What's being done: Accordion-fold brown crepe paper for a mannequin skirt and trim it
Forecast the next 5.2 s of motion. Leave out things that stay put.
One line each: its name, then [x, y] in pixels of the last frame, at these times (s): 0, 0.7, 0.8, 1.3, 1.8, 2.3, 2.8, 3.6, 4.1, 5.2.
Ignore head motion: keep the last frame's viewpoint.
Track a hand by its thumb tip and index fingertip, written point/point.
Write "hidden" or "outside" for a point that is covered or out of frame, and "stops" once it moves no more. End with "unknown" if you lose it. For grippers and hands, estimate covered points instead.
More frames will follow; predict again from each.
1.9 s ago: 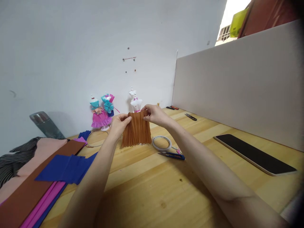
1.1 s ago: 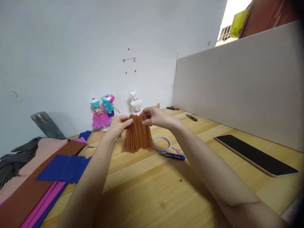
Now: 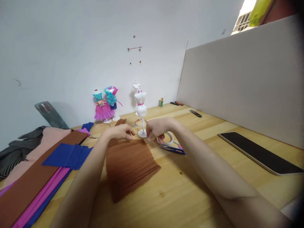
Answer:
pleated brown crepe paper sheet: [131, 166] [135, 169] [134, 169] [135, 168] [120, 152] [117, 151] [119, 151] [120, 150] [121, 153] [123, 147]
creased blue crepe paper piece: [68, 156] [68, 156] [68, 156] [68, 156] [68, 156] [68, 156] [68, 156] [68, 156] [68, 156] [74, 156]
left hand: [132, 139]/[135, 135] [113, 149]/[114, 148] [112, 147]/[114, 148] [122, 154]/[125, 149] [123, 167]/[122, 169] [126, 172]/[122, 171] [122, 166]/[121, 170] [121, 167]/[123, 164] [120, 166]/[122, 166] [102, 155]/[102, 150]
right hand: [150, 142]/[152, 142] [144, 147]/[141, 150] [143, 146]/[140, 149] [139, 141]/[133, 143] [139, 156]/[136, 158] [136, 164]/[134, 165] [134, 170]/[125, 158] [132, 161]/[130, 160] [136, 161]/[134, 164] [137, 153]/[136, 153]

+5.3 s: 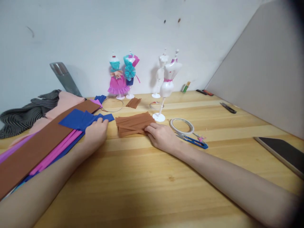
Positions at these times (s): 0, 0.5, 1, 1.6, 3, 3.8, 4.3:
pleated brown crepe paper sheet: [134, 124] [133, 126] [134, 125] [134, 129] [134, 131] [134, 130] [134, 128]
left hand: [105, 125]/[106, 124] [110, 123]/[111, 123] [127, 140]/[128, 142] [131, 147]/[128, 149] [129, 139]/[127, 141] [131, 144]/[129, 146] [128, 142]/[128, 144]
right hand: [149, 132]/[147, 133] [145, 134]/[143, 136] [144, 137]/[143, 139] [155, 147]/[152, 149] [152, 140]/[152, 141] [155, 145]/[154, 146] [154, 140]/[154, 143]

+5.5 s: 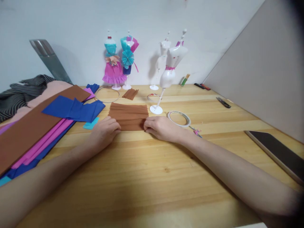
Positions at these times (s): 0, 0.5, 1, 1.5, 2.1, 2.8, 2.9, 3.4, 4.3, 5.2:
right hand: [147, 129]/[147, 132] [148, 130]/[149, 131] [147, 127]/[150, 131] [148, 128]/[149, 130] [151, 130]/[151, 131] [150, 128]/[151, 130] [150, 128]/[152, 130] [150, 132]/[151, 132] stops

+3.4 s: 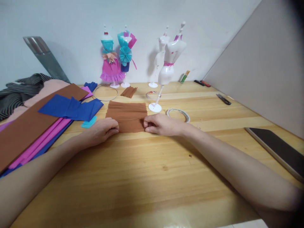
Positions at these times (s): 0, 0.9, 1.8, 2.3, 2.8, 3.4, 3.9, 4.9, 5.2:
left hand: [118, 129]/[114, 134] [117, 133]/[113, 136] [117, 132]/[113, 135] [118, 132]/[113, 136] [118, 128]/[115, 133] [118, 128]/[115, 133] [116, 125]/[112, 131] [113, 131]/[111, 134] [112, 131]/[110, 135]
right hand: [148, 130]/[149, 130] [150, 132]/[150, 133] [149, 132]/[150, 134] [149, 131]/[151, 134] [146, 124]/[146, 126] [145, 126]/[145, 130] [143, 125]/[145, 129] [150, 133]/[149, 136] [150, 133]/[149, 136]

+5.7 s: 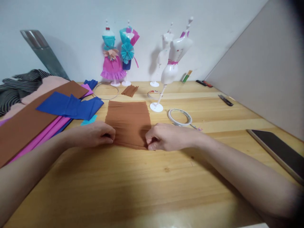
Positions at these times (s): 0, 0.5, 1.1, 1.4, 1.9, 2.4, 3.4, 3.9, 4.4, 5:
pleated brown crepe paper sheet: [128, 124] [124, 120] stops
left hand: [111, 139]/[109, 144] [116, 138]/[113, 143] [117, 137]/[114, 141] [117, 137]/[114, 141] [117, 137]/[115, 141] [117, 137]/[112, 141] [115, 137]/[114, 139] [115, 137]/[113, 140] [113, 138]/[111, 142] [113, 137]/[112, 139]
right hand: [151, 143]/[152, 146] [144, 123]/[138, 115] [145, 134]/[144, 135] [147, 136]/[150, 136] [150, 135]/[150, 137] [151, 135]/[151, 137] [150, 138]/[151, 135] [150, 138]/[152, 136] [151, 137]/[153, 137] [151, 137]/[153, 134]

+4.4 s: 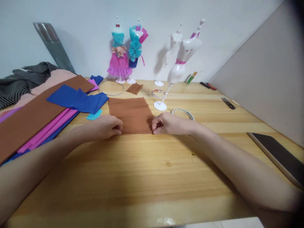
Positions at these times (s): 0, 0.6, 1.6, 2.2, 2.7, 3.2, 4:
right hand: [154, 133]/[156, 134] [154, 133]/[156, 131] [156, 131]/[157, 132] stops

